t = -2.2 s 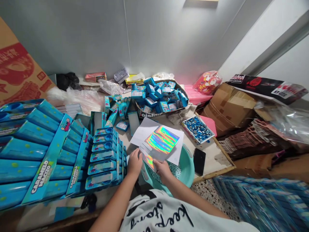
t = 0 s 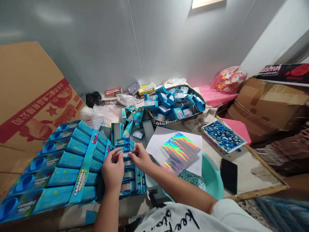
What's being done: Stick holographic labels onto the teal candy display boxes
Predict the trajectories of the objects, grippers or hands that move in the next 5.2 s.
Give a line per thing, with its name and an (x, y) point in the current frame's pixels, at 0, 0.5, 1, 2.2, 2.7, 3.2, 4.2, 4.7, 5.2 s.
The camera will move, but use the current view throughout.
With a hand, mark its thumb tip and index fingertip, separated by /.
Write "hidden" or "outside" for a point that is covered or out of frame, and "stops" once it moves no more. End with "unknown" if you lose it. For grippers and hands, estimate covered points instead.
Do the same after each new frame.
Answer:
holographic label sheet: (178, 153) (178, 153) (178, 153) (173, 156) (171, 151) (179, 149) (175, 148) stops
holographic label strip: hidden hidden hidden hidden hidden (129, 153) (125, 147) stops
left hand: (122, 152)/(119, 149) (116, 157)/(119, 149) (155, 171)/(163, 171) (157, 158)/(153, 150) (165, 162)/(162, 154) (139, 152)/(137, 152) (123, 145)/(123, 146) (119, 146)/(121, 148) (118, 147)/(114, 141)

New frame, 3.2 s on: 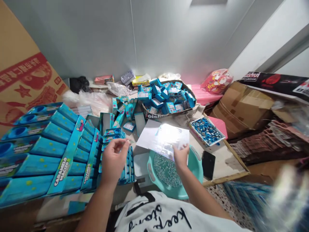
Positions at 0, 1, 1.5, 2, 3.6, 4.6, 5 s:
holographic label sheet: (169, 141) (166, 139) (166, 139) (166, 139) (163, 146) (160, 148) (161, 148)
holographic label strip: (121, 142) (116, 136) stops
left hand: (131, 142)/(128, 142) (113, 134)/(113, 136) (109, 135)/(111, 138) (108, 137)/(103, 131) unknown
right hand: (173, 144)/(183, 140) (120, 136)/(125, 135) (119, 135)/(125, 135) (120, 138)/(127, 138) (170, 161)/(169, 152) (166, 153)/(161, 146) (166, 152)/(161, 145)

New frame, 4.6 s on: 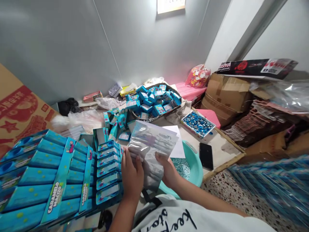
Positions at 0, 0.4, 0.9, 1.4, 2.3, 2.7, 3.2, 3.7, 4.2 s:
holographic label sheet: (151, 151) (151, 151) (152, 152) (151, 154) (143, 193) (143, 193) (150, 157) (156, 179) (148, 157)
left hand: (138, 157)/(128, 147) (136, 155)/(127, 147) (138, 158)/(129, 148) (136, 155)/(129, 149) (139, 174)/(138, 169) (137, 173)/(137, 169) (136, 148)/(135, 147) (150, 156)/(154, 152) (135, 146)/(136, 143)
right hand: (156, 155)/(152, 149) (156, 154)/(152, 148) (157, 154)/(153, 146) (158, 154)/(153, 148) (141, 169)/(133, 173) (141, 172)/(132, 175) (152, 173)/(149, 176) (154, 154)/(144, 152) (158, 173)/(158, 169)

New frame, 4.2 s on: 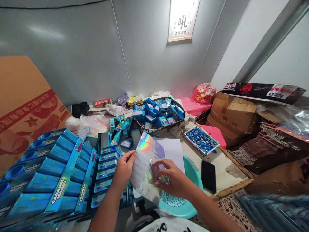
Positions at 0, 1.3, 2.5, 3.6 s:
holographic label sheet: (147, 166) (152, 149) stops
holographic label strip: hidden (124, 164) (112, 153) (111, 148)
left hand: (136, 153)/(138, 151) (117, 165)/(119, 161) (111, 150)/(113, 150) (107, 147)/(107, 142)
right hand: (155, 183)/(156, 179) (138, 154)/(130, 163) (116, 157)/(112, 156) (114, 147)/(118, 144)

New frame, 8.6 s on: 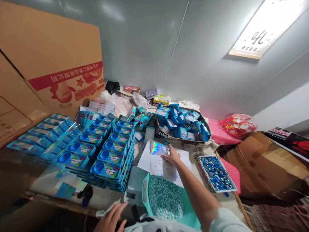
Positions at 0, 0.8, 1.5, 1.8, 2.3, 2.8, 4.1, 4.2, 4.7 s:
holographic label sheet: (163, 159) (177, 167) (165, 182) (168, 211) (163, 212) (162, 216) (164, 224) (164, 218) (162, 172)
left hand: (120, 217)/(128, 204) (165, 168)/(154, 145) (165, 171)/(169, 168) (168, 186)/(174, 182) (160, 187)/(168, 179) (160, 186)/(165, 182) (162, 200)/(167, 194) (161, 204)/(166, 199) (115, 196)/(107, 193)
right hand: (163, 155)/(169, 145) (180, 194)/(176, 181) (208, 200)/(216, 186) (179, 193)/(176, 191) (175, 191)/(170, 197) (172, 194)/(169, 203) (177, 199)/(174, 200) (178, 198)/(175, 199) (179, 164)/(177, 167)

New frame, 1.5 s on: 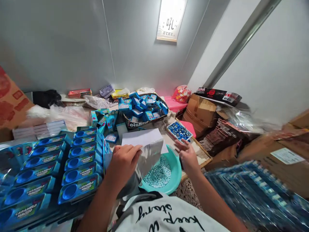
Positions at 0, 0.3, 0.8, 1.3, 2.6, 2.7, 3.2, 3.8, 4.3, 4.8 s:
holographic label sheet: (145, 161) (154, 179) (151, 182) (151, 186) (154, 190) (153, 186) (144, 156) (142, 159) stops
holographic label strip: hidden hidden hidden hidden hidden hidden (100, 197) outside outside outside
left hand: (140, 153)/(143, 149) (147, 162)/(150, 156) (142, 167)/(144, 157) (141, 166)/(143, 161) (147, 175)/(147, 168) (148, 178)/(148, 172) (98, 204)/(85, 209) outside outside outside
right hand: (176, 152)/(178, 140) (155, 161)/(153, 162) (152, 162)/(151, 168) (150, 165)/(151, 172) (154, 166)/(153, 168) (154, 164)/(154, 167) (152, 142)/(152, 145) (89, 200)/(77, 187) outside/(59, 205) outside

